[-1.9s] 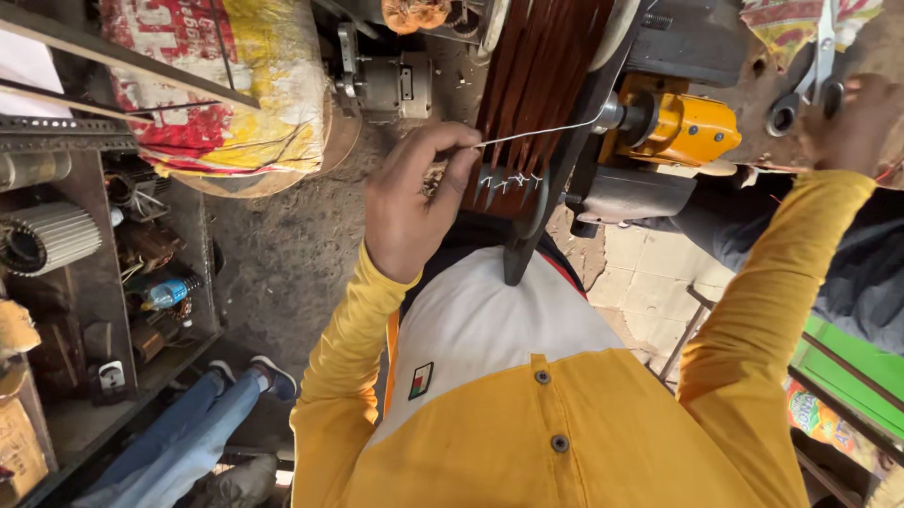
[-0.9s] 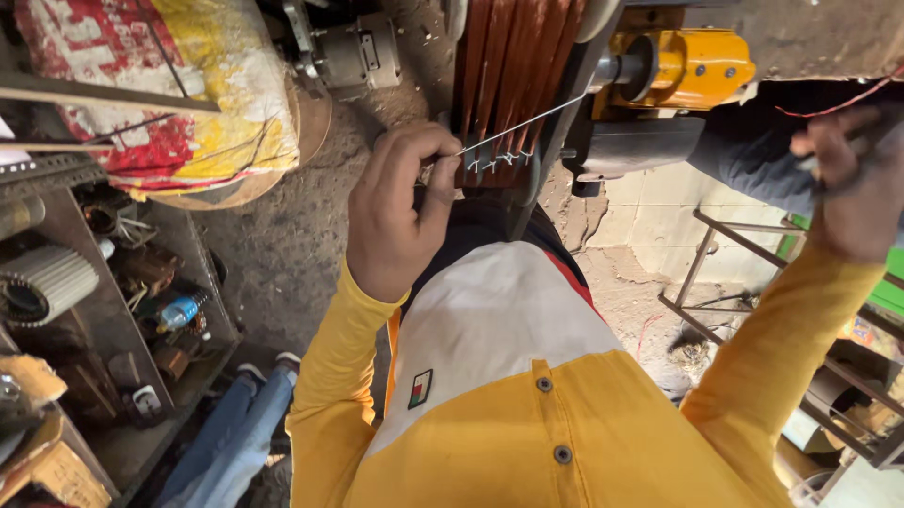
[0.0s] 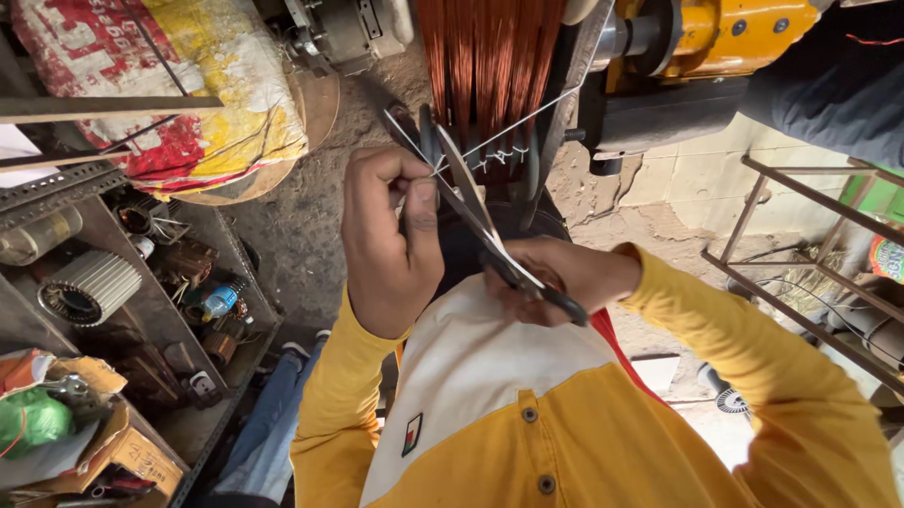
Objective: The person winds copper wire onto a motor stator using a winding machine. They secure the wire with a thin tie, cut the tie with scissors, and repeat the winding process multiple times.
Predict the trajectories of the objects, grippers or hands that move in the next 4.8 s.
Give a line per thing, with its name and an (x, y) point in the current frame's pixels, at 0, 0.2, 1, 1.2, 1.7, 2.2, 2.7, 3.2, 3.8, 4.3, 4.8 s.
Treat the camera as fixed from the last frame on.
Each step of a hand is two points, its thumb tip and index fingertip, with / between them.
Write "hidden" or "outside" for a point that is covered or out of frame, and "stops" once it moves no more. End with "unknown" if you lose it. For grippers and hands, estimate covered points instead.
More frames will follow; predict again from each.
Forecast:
large black-handled scissors: (484, 237) (471, 234) (727, 249) outside outside outside outside hidden hidden hidden hidden
left hand: (423, 180)/(417, 170) (425, 180)/(417, 173) (700, 147)/(749, 115) outside outside (447, 150)/(442, 146) (421, 210)/(396, 165) (461, 254)/(477, 250) (456, 265)/(473, 270) (481, 289)/(492, 252) (523, 235)/(525, 227)
right hand: (529, 322)/(500, 294) (497, 310)/(474, 282) (664, 329)/(629, 255) (858, 191)/(865, 140) (788, 53)/(859, 5) (786, 9)/outside (802, 23)/outside (473, 278)/(477, 236) (477, 297)/(461, 288) (514, 288)/(507, 278) (625, 185)/(622, 170)

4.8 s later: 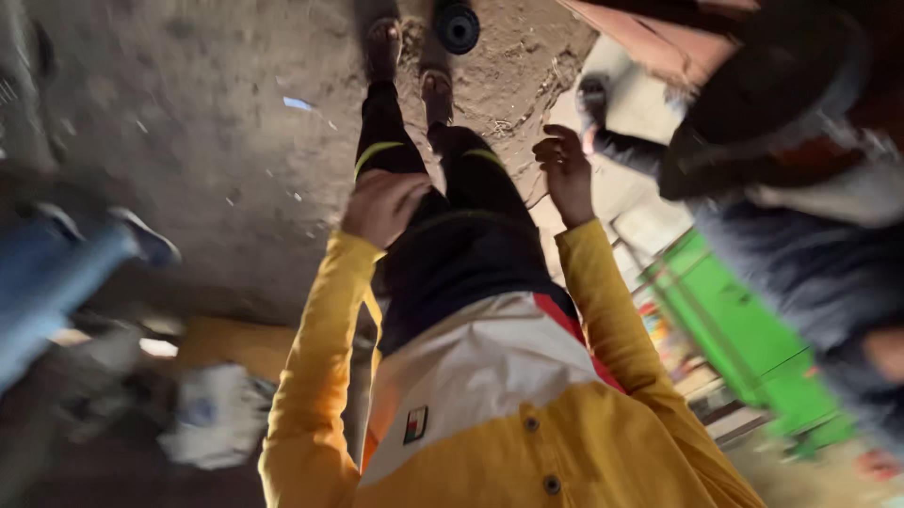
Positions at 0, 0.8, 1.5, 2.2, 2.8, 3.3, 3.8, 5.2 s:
dark gray spool of copper wire: (456, 27) outside outside (609, 276) outside outside outside outside
left hand: (423, 190)/(426, 181) (420, 315)/(411, 316) (386, 325)/(345, 322) (540, 270)/(542, 253) (901, 422)/outside outside (859, 322)/(871, 300) outside
right hand: (549, 151)/(548, 133) (431, 17)/outside (470, 15)/outside (614, 281)/(719, 235) outside outside outside outside

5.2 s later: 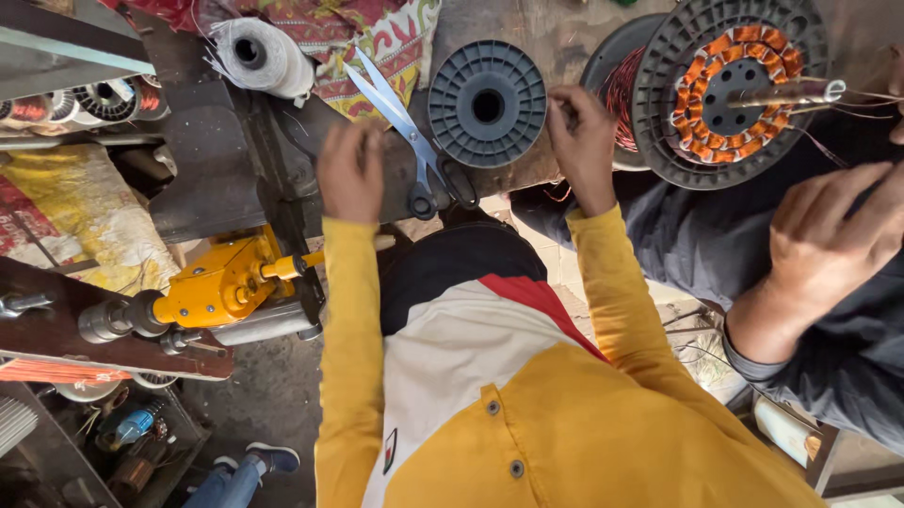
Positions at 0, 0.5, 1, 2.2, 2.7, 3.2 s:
right hand: (550, 104)/(552, 95) (529, 145)/(529, 140) (484, 203)/(484, 196) (538, 267)/(543, 259) (557, 322)/(563, 313) (528, 315)/(532, 282)

